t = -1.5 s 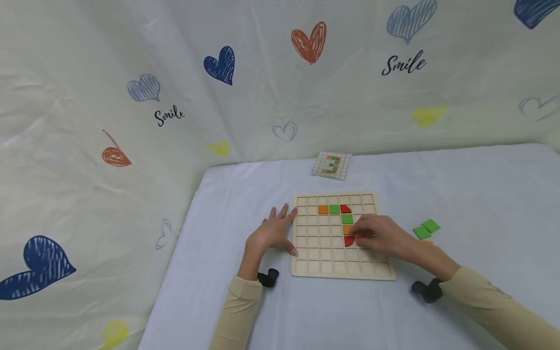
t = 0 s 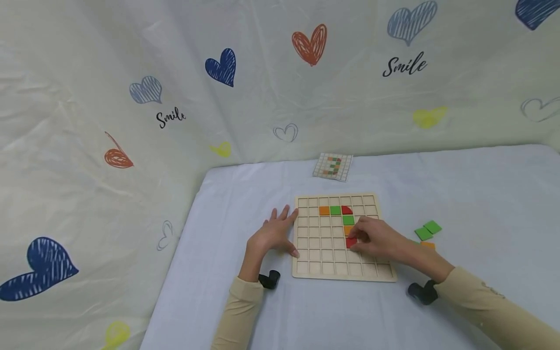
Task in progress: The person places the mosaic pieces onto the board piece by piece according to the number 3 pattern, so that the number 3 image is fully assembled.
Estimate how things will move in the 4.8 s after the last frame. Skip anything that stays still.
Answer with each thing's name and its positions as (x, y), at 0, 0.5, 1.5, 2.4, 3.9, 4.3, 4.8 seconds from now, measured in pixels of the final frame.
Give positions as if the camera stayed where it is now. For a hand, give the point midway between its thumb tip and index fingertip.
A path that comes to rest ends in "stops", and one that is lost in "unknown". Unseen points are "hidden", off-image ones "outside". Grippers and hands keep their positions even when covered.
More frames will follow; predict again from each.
red quarter-circle tile: (351, 242) (352, 242) (369, 236) (396, 234) hidden hidden hidden
green square tile: hidden hidden hidden (413, 247) (389, 238) (373, 234) (354, 229)
right hand: (357, 246) (358, 245) (375, 238) (408, 234) (400, 237) (383, 236) (363, 230)

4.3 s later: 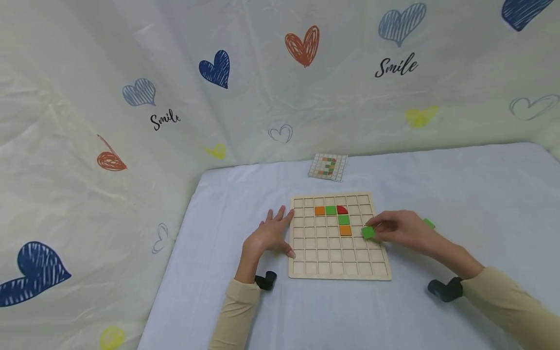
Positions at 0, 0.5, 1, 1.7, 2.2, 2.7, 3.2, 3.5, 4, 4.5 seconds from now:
green square tile: (368, 232) (349, 228) (336, 229) stops
right hand: (378, 235) (358, 229) (345, 230) (343, 232) (352, 231) (373, 232) (395, 235) (408, 235) (417, 234) (419, 235)

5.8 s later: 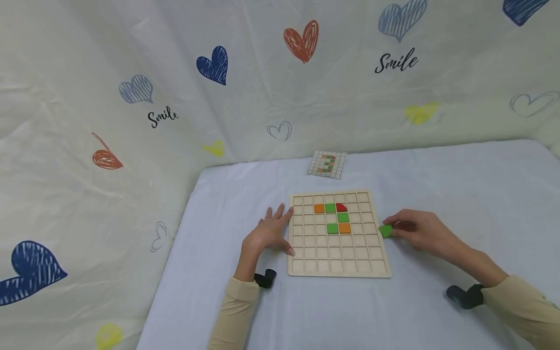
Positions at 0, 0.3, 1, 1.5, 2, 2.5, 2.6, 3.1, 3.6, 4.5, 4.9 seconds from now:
red quarter-circle tile: hidden hidden hidden hidden hidden hidden hidden (388, 228) (389, 228) (376, 238) (364, 245)
green square tile: (386, 230) (380, 230) (352, 237) (346, 239) stops
right hand: (397, 230) (389, 232) (362, 239) (356, 242) (356, 242) (374, 233) (378, 231) (396, 229) (397, 230) (386, 237) (371, 246)

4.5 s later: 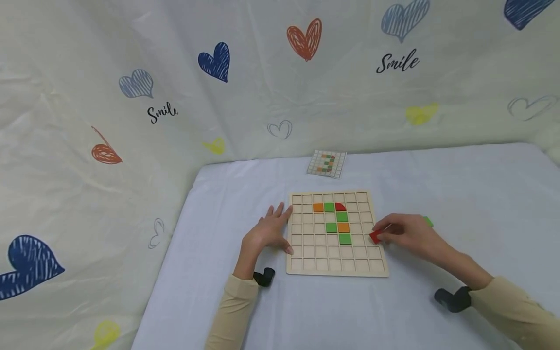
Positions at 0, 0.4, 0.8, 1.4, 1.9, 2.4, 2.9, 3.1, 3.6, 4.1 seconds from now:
red quarter-circle tile: (375, 237) (363, 245) (352, 249) (345, 251) stops
right hand: (385, 237) (370, 246) (358, 251) (353, 252) (352, 253) (365, 247) (391, 245) (401, 245) (418, 245) (420, 244)

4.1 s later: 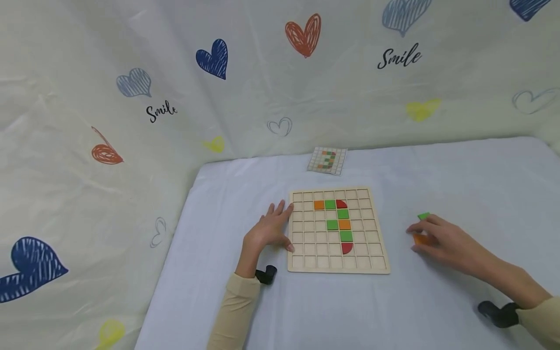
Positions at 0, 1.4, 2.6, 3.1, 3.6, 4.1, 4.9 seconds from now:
green square tile: (424, 217) (425, 221) (375, 234) (355, 243) (337, 246) (334, 249) (333, 249)
right hand: (420, 242) (430, 225) (385, 236) (365, 246) (346, 248) stops

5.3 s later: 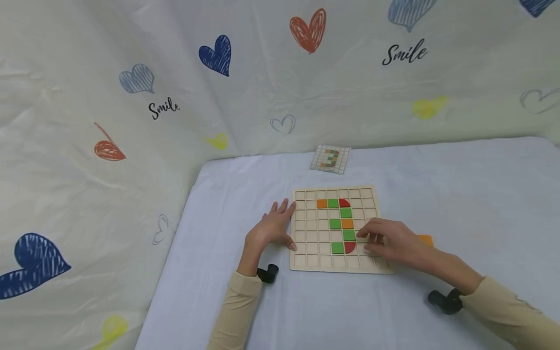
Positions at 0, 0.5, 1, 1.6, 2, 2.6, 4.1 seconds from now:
orange square tile: (426, 240) (426, 240) (426, 240) (423, 239) (417, 240) (401, 236) (342, 245)
right hand: (369, 245) (405, 241) (425, 241) (428, 242) (425, 239) (413, 238) (353, 248)

